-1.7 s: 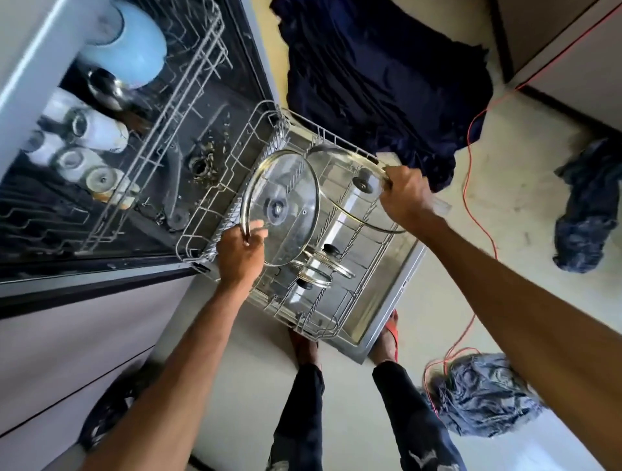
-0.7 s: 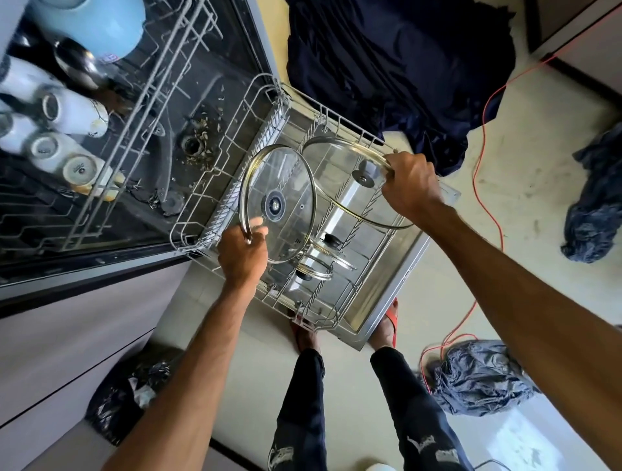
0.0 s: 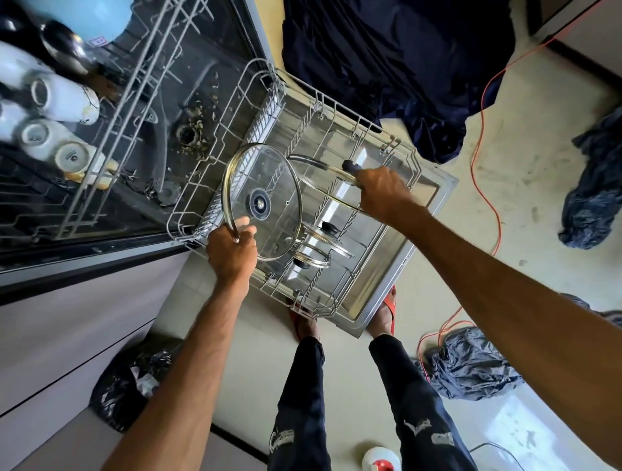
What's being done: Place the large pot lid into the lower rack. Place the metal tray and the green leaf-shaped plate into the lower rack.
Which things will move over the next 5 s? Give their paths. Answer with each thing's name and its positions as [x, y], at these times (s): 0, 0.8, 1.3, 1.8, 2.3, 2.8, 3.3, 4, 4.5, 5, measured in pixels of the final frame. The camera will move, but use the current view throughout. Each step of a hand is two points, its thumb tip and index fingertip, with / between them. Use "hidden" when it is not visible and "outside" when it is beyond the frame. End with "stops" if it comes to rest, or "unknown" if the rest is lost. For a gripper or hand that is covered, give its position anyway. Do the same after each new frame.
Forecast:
large glass pot lid: [332, 182] [348, 193] stops
glass pot lid with steel rim: [262, 202] [310, 135] [384, 114] [369, 141] [362, 159] [363, 158] [371, 162] stops
left hand: [253, 230]/[254, 221] [259, 156]/[251, 152] [336, 151]/[317, 135] [336, 164]/[319, 151] [334, 164]/[318, 148] [330, 164]/[317, 150] [341, 203]/[325, 175] outside outside unknown
right hand: [373, 186]/[356, 171] [342, 131]/[363, 72] [433, 124]/[431, 134] [412, 147]/[407, 146] [391, 160]/[389, 158] [381, 182]/[386, 154] [409, 205]/[399, 190] [370, 433]/[355, 438] outside unknown

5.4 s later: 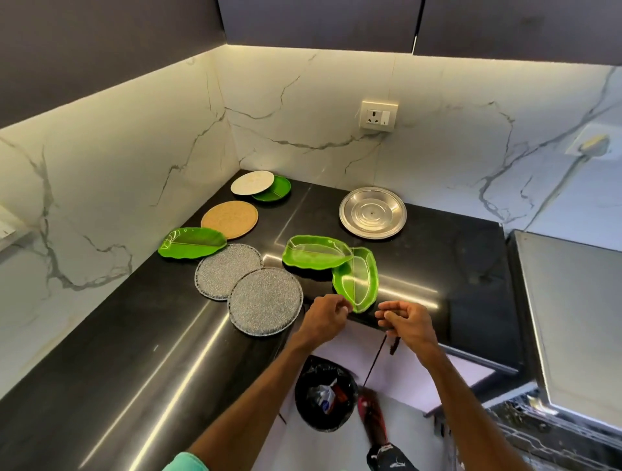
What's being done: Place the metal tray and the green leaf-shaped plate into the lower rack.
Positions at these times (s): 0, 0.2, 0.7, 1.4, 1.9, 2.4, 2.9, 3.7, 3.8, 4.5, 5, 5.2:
round metal tray: [372, 213] [372, 213] [372, 213] [374, 210] [389, 239] [405, 256] [426, 289] outside outside outside outside outside
green leaf-shaped plate: [316, 253] [316, 253] [316, 253] [316, 253] [316, 253] [316, 252] [334, 270] [480, 454] outside outside outside outside
left hand: [344, 309]/[351, 311] [355, 274]/[358, 276] [355, 246]/[355, 244] [347, 241]/[348, 240] [338, 267]/[338, 268] [326, 263]/[326, 265] [333, 288]/[335, 292] [454, 465]/[457, 470] outside outside outside outside
right hand: [387, 314]/[382, 309] [399, 276]/[394, 273] [396, 236]/[395, 239] [391, 215]/[392, 216] [404, 257]/[406, 254] [420, 282]/[423, 276] [432, 323]/[434, 319] outside outside outside outside outside

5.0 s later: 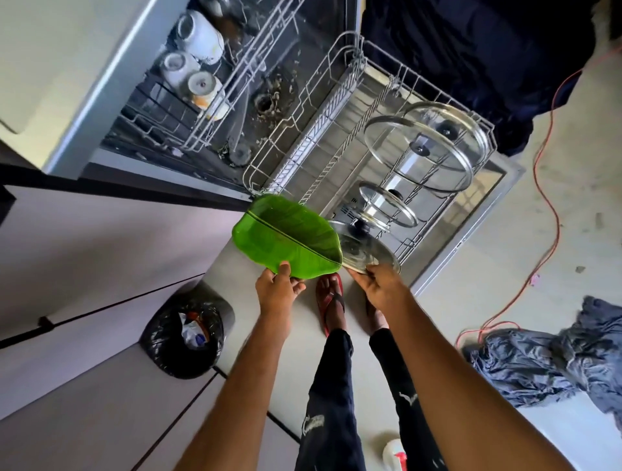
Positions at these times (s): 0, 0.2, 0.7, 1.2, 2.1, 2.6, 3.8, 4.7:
round metal tray: [362, 249] [353, 245] [352, 228] stops
green leaf-shaped plate: [287, 236] [282, 240] [290, 235] [286, 221] [263, 188] [260, 186] [293, 190] [283, 189]
left hand: [286, 266]/[288, 271] [281, 268]/[284, 271] [288, 261]/[290, 265] [283, 249]/[287, 251] [256, 206]/[260, 199] [261, 200]/[261, 199] [304, 190]/[291, 197] [248, 277]/[261, 282]
right hand: [366, 273]/[364, 263] [359, 264]/[355, 257] [375, 244]/[367, 245] [369, 242]/[376, 247] [298, 208]/[299, 203] [336, 199]/[331, 193] [335, 200]/[331, 199] [290, 243]/[286, 244]

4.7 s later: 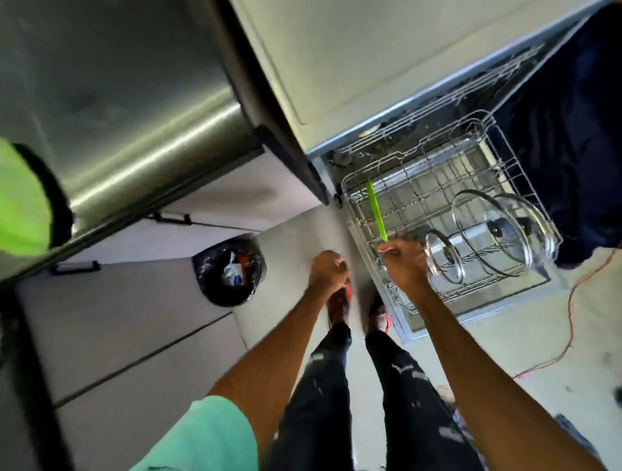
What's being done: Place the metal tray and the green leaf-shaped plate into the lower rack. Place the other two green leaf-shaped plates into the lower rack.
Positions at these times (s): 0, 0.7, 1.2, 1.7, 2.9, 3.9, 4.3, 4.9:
green leaf-shaped plate: [19, 199] [19, 199] [19, 199] [15, 202] outside outside [12, 324] outside
left hand: [341, 261]/[342, 267] [9, 384]/[31, 373] outside outside outside outside outside outside
right hand: [385, 254]/[378, 252] [60, 323]/[42, 329] outside [3, 238]/[13, 206] outside outside outside outside

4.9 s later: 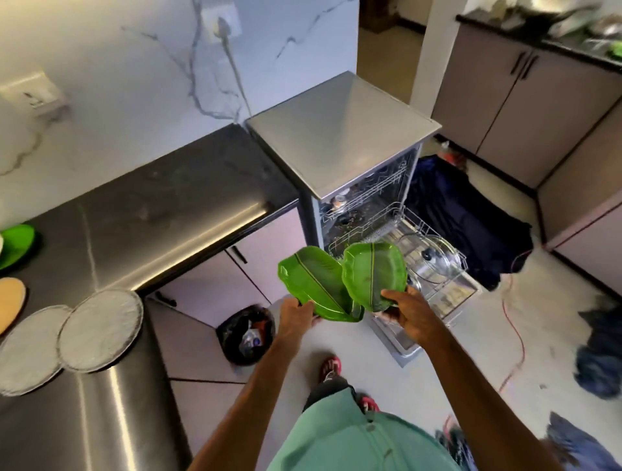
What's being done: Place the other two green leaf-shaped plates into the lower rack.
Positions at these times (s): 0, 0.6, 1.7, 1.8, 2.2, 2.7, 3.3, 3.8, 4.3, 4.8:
green leaf-shaped plate: [374, 276] [401, 241] [402, 246] [402, 247] [399, 251] [396, 245] [377, 235] [379, 227] [360, 237] [360, 236]
green leaf-shaped plate: [319, 284] [348, 259] [357, 245] [356, 247] [358, 248] [360, 254] stops
left hand: [314, 307]/[318, 303] [346, 268]/[347, 271] [364, 245]/[357, 243] [363, 245]/[355, 243] [363, 245]/[358, 242] [372, 252]/[361, 253] [369, 237]/[362, 225] [372, 246]/[371, 241] [356, 242]/[353, 242] [351, 250]/[352, 247]
right hand: [381, 294]/[381, 286] [407, 260]/[408, 261] [403, 262]/[403, 259] [404, 262]/[404, 261] [401, 265]/[401, 265] [399, 261]/[400, 256] [395, 243]/[389, 243] [375, 228]/[375, 232] [369, 244]/[366, 243] [369, 246]/[367, 245]

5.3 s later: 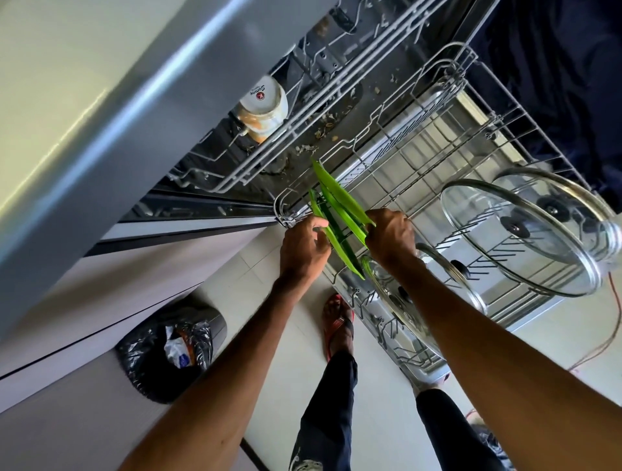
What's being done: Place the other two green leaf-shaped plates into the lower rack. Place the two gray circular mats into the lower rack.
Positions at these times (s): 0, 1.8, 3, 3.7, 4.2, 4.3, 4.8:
green leaf-shaped plate: [343, 197] [359, 210] [356, 211] [356, 211] [356, 211] [356, 211] hidden
left hand: [320, 234]/[325, 223] [327, 248]/[329, 234] outside unknown
right hand: [373, 223]/[370, 212] [383, 229]/[383, 224] outside unknown

